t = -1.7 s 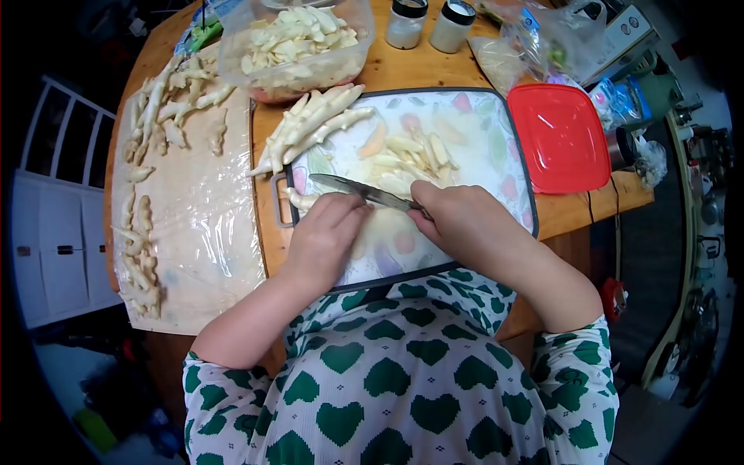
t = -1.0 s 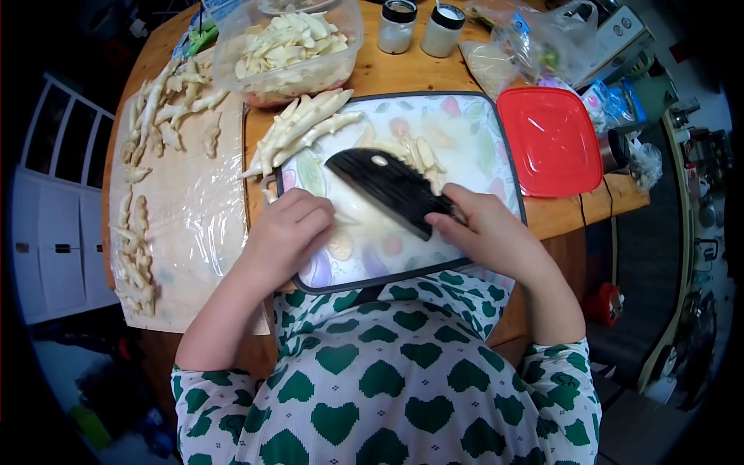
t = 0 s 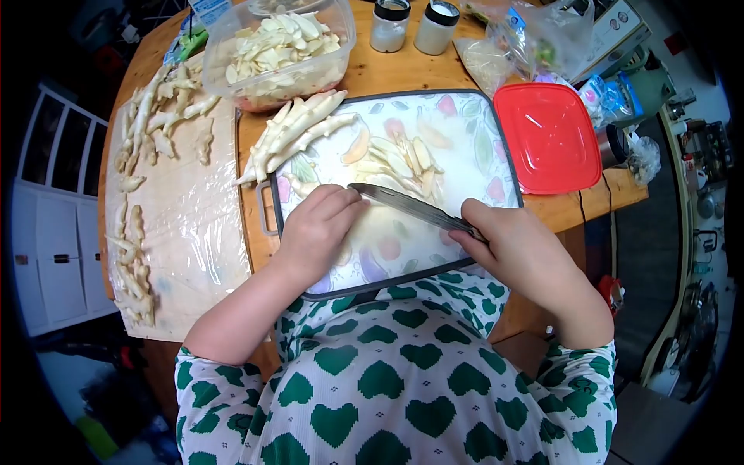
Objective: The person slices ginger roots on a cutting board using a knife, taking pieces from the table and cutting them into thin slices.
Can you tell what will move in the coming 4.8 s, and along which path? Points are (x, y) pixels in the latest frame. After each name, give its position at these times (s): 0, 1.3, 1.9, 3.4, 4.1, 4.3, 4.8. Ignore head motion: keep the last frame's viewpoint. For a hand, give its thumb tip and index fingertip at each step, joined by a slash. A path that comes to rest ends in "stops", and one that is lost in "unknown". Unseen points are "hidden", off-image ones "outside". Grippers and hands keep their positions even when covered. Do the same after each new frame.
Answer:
black kitchen knife: (413, 207) (400, 206) (379, 195) (391, 188) (346, 188) (369, 196) (411, 176)
left hand: (351, 218)/(360, 204) (343, 216)/(353, 205) (342, 217)/(353, 204) (336, 213)/(342, 201) (336, 213)/(340, 202) (331, 212)/(331, 200) (326, 212)/(328, 197)
right hand: (455, 235)/(473, 230) (442, 233)/(459, 228) (422, 219)/(437, 216) (434, 219)/(451, 218) (385, 214)/(403, 212) (412, 221)/(423, 218) (451, 207)/(466, 209)

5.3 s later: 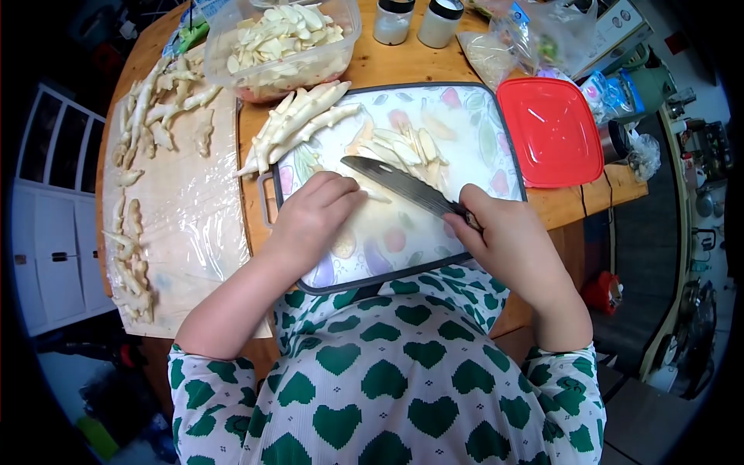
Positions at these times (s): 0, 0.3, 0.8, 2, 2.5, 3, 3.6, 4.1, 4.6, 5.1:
black kitchen knife: (403, 185) (402, 196) (401, 196) (397, 194) (355, 176) (383, 182) (349, 177) (375, 186) (345, 173) (395, 173)
peeled ginger root: (356, 189) (343, 186) (338, 185) (337, 183) (336, 183) (335, 181) (332, 183) (330, 182) (331, 182) (337, 178)
right hand: (451, 219)/(468, 219) (451, 226)/(467, 224) (451, 222)/(468, 223) (447, 225)/(461, 222) (397, 202)/(412, 196) (435, 212)/(452, 210) (395, 204)/(410, 202) (427, 217)/(443, 213) (386, 199)/(404, 194) (440, 206)/(455, 204)

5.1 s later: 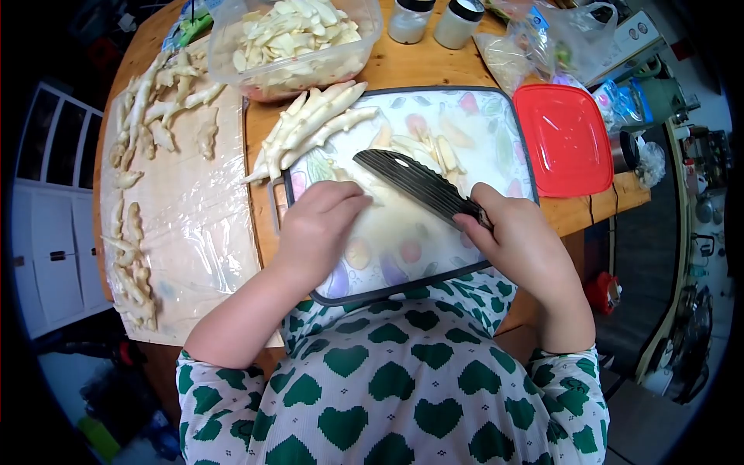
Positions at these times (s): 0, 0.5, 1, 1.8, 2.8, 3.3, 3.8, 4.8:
black kitchen knife: (416, 184) (404, 195) (411, 193) (408, 193) (400, 191) (381, 184) (402, 190) (403, 199)
peeled ginger root: (353, 186) (355, 187) (369, 190) (364, 188) (362, 190) (357, 192) (363, 191) (363, 192)
left hand: (353, 212)/(363, 202) (357, 209)/(365, 199) (352, 209)/(362, 195) (353, 205)/(361, 195) (354, 207)/(362, 196) (348, 199)/(352, 191) (357, 204)/(360, 195) (356, 205)/(359, 195)
right hand: (461, 220)/(476, 218) (456, 230)/(471, 224) (463, 226)/(479, 222) (463, 221)/(476, 218) (451, 226)/(465, 221) (429, 211)/(441, 209) (446, 225)/(462, 222) (456, 231)/(469, 230)

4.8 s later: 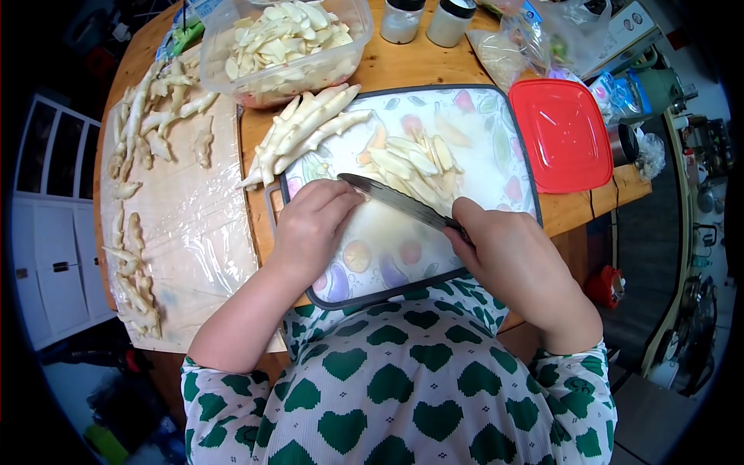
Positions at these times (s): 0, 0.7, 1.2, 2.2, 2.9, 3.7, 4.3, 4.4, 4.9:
black kitchen knife: (399, 201) (371, 184) (447, 157) (488, 160) (461, 173) (425, 179) (466, 167) (463, 170) (441, 185)
peeled ginger root: (359, 195) (360, 194) (356, 189) (348, 119) (351, 116) (371, 119) (387, 121) stops
long peeled ginger root: (310, 120) (310, 120) (310, 120) (310, 120) (310, 120) (299, 128) (287, 168) (307, 189) (329, 211)
left hand: (353, 208)/(355, 199) (352, 206)/(356, 198) (353, 206)/(352, 199) (362, 164)/(367, 153) (336, 160)/(337, 139) (305, 151)/(291, 118) (264, 186)/(256, 161) (279, 205)/(273, 184) (320, 227)/(319, 195)
right hand: (453, 232)/(466, 231) (425, 211)/(433, 209) (484, 202)/(498, 204) (508, 207)/(506, 207) (493, 222)/(502, 220) (464, 207)/(481, 207) (501, 211)/(513, 214) (499, 214)/(514, 218) (485, 227)/(504, 226)

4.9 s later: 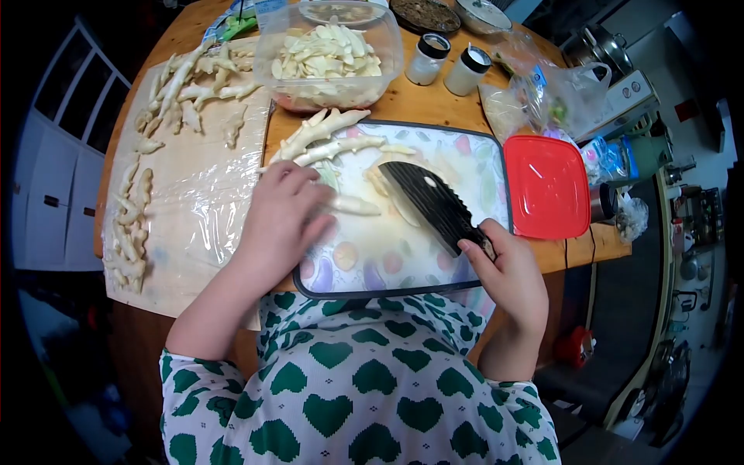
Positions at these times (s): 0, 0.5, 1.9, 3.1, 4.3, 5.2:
black kitchen knife: (430, 206) (420, 204) (407, 208) (405, 214) (413, 221) (412, 223)
long peeled ginger root: (337, 202) (362, 205) (360, 196) (356, 195) stops
left hand: (323, 220)/(329, 192) (364, 218)/(371, 207) (364, 232)/(383, 214) (366, 230)/(383, 218) (362, 232)/(382, 218) (360, 232)/(380, 216)
right hand: (461, 245)/(478, 249) (453, 234)/(466, 238) (439, 239)/(446, 238) (446, 250)/(451, 248) (453, 257)/(458, 255) (452, 259)/(457, 259)

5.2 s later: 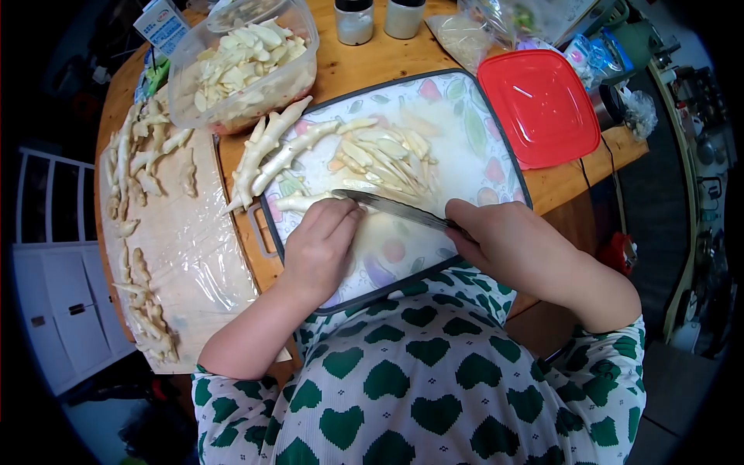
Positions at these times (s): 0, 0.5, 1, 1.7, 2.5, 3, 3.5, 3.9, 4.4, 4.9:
black kitchen knife: (393, 207) (385, 195) (385, 206) (376, 202) (386, 186) (379, 205) (377, 200) (390, 190) (373, 188) (395, 182)
long peeled ginger root: (314, 202) (314, 203) (313, 205) (313, 202) (313, 202) (312, 202) (317, 202) (322, 188) stops
left hand: (345, 232)/(359, 209) (344, 235)/(356, 211) (347, 233)/(356, 211) (346, 228)/(355, 214) (343, 232)/(353, 214) (345, 230)/(353, 213) (335, 231)/(350, 211) (353, 216)/(363, 199) stops
right hand: (452, 234)/(459, 230) (436, 213)/(444, 209) (445, 229)/(453, 225) (436, 229)/(446, 224) (436, 211)/(445, 207) (435, 231)/(444, 224) (432, 224)/(440, 218) (447, 217)/(457, 211) (425, 215)/(433, 211) (447, 210)/(456, 209)

